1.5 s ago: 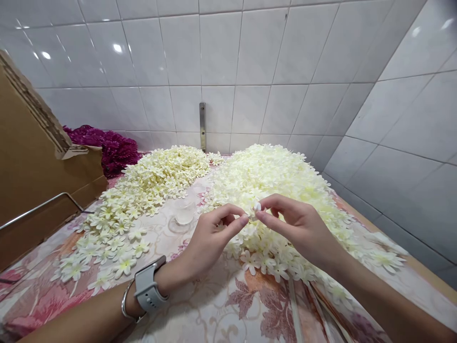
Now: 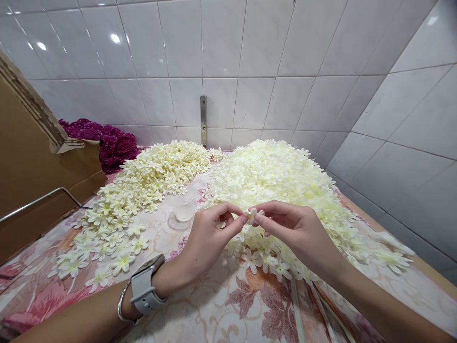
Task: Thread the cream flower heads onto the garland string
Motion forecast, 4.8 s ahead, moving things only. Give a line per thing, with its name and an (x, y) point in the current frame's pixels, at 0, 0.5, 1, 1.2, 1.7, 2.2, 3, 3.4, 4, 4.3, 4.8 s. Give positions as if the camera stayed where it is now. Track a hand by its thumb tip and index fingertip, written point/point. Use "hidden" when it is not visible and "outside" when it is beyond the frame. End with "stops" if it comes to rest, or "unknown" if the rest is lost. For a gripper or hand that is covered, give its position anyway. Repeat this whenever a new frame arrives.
left hand: (246, 216)/(246, 220) (245, 214)/(243, 216) (254, 217)/(252, 222) (253, 216)/(252, 222) (251, 219)/(258, 221) (255, 219)/(254, 225) (249, 224)/(237, 235) (250, 218)/(237, 233) (255, 219)/(252, 234) (253, 220)/(250, 229) (248, 221)/(235, 234)
right hand: (252, 216)/(249, 218) (256, 212)/(252, 219) (250, 217)/(249, 222) (250, 218)/(248, 223) (253, 219)/(250, 221) (253, 218)/(253, 223) (257, 213)/(260, 218) (254, 223)/(250, 220) (255, 220)/(255, 225) (252, 221)/(254, 229) (268, 201)/(272, 206)

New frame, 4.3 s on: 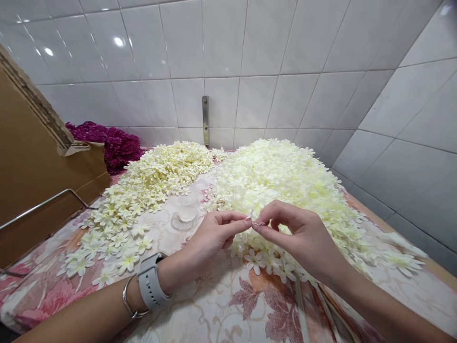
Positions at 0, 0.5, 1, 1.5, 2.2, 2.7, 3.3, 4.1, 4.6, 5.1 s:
cream flower head: (253, 222) (250, 221) (252, 221) (252, 220) (254, 219) (254, 215) (253, 219) (256, 214) (260, 213) (256, 216)
left hand: (255, 221)/(253, 230) (251, 222)/(237, 235) (253, 219)/(243, 234) (250, 211)/(248, 228) (255, 218)/(253, 216) (258, 225)/(255, 215) (258, 222)/(250, 221) (247, 223)/(261, 222) (245, 221)/(259, 218) (260, 225)/(258, 224)
right hand: (254, 222)/(257, 230) (271, 201)/(275, 207) (263, 219)/(257, 228) (255, 222)/(252, 209) (259, 222)/(258, 233) (256, 218)/(257, 223) (257, 219)/(256, 225) (262, 212)/(257, 213) (264, 209)/(259, 210) (258, 217)/(253, 216)

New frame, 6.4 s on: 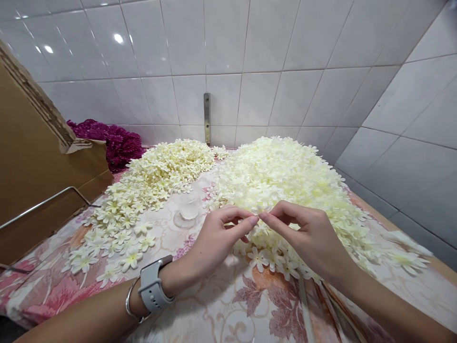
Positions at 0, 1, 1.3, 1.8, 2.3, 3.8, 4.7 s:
cream flower head: (258, 213) (253, 209) (253, 208) (254, 210) (255, 212) (258, 220) (248, 220)
left hand: (260, 219)/(262, 228) (250, 217)/(253, 230) (249, 217)/(250, 231) (249, 218)/(252, 231) (250, 218)/(250, 232) (258, 222)/(259, 230) (247, 219)/(246, 229)
right hand: (262, 213)/(274, 232) (274, 199)/(263, 208) (279, 200)/(260, 206) (274, 207)/(262, 205) (287, 197)/(264, 206) (259, 222)/(273, 212) (280, 198)/(288, 192)

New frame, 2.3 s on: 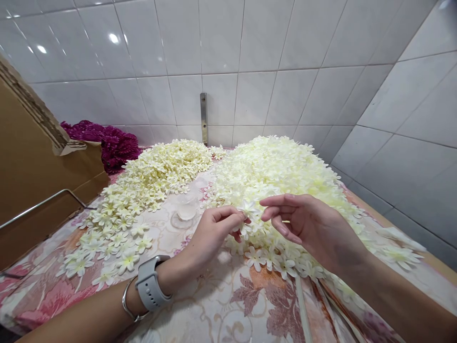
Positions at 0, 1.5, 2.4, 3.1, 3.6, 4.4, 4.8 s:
cream flower head: (251, 212) (254, 220) (245, 219) (250, 214) (256, 221) (254, 220) (249, 217)
left hand: (246, 218)/(247, 231) (254, 221)/(255, 229) (244, 219)/(243, 229) (256, 222)/(250, 201) (260, 225)/(250, 206) (250, 229)/(247, 216) (251, 227)/(246, 214)
right hand: (282, 196)/(260, 205) (254, 222)/(269, 212) (275, 197)/(283, 191) (261, 224)/(252, 218) (257, 220)/(268, 212) (261, 209)/(264, 204) (258, 225)/(253, 220)

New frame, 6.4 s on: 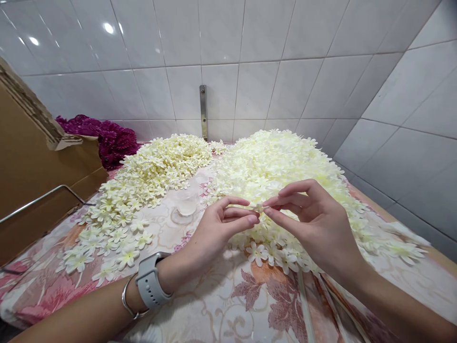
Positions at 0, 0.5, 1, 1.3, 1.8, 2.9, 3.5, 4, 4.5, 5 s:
small clear plastic cup: (186, 210) (186, 210) (186, 210) (186, 210) (186, 210) (186, 210) (186, 210) (186, 210) (184, 200) (220, 240)
cream flower head: (260, 211) (254, 212) (252, 218) (250, 211) (258, 211) (244, 197) hidden hidden hidden hidden
cream flower head: hidden hidden hidden hidden hidden hidden hidden (232, 230) (223, 236) (222, 229)
left hand: (261, 217)/(250, 205) (259, 216)/(249, 202) (254, 222)/(242, 209) (254, 210)/(245, 201) (256, 211)/(247, 199) (244, 200)/(242, 205) (190, 180)/(179, 180) (237, 236)/(245, 221) (196, 207)/(187, 184) (232, 246)/(237, 222)
right hand: (265, 208)/(282, 200) (256, 218)/(266, 208) (289, 184)/(298, 177) (257, 227)/(245, 221) (266, 210)/(270, 205) (264, 211)/(270, 197) (270, 201)/(270, 199) (235, 221)/(234, 216) (223, 231)/(227, 234) (241, 233)/(226, 246)

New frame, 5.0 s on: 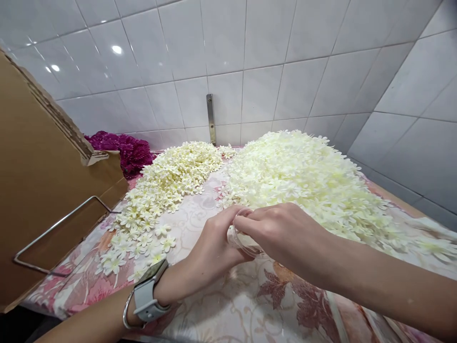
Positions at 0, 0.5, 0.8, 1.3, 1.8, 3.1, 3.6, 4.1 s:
small clear plastic cup: (243, 240) (243, 232) (220, 216) (201, 230) stops
cream flower head: (246, 230) (244, 224) (255, 196) (247, 203) (274, 207) (275, 218) (277, 219) (267, 219)
left hand: (256, 245)/(259, 222) (259, 242)/(255, 212) (236, 226)/(223, 202) (204, 227)/(171, 187) (278, 205)/(282, 215) (274, 222)/(277, 227) (275, 222)/(277, 227) (266, 215)/(275, 228)
right hand: (264, 233)/(251, 245) (259, 220)/(253, 230) (259, 197)/(261, 193) (249, 203)/(246, 199) (282, 207)/(284, 195) (284, 215)/(288, 211) (285, 214)/(287, 207) (285, 222)/(271, 204)

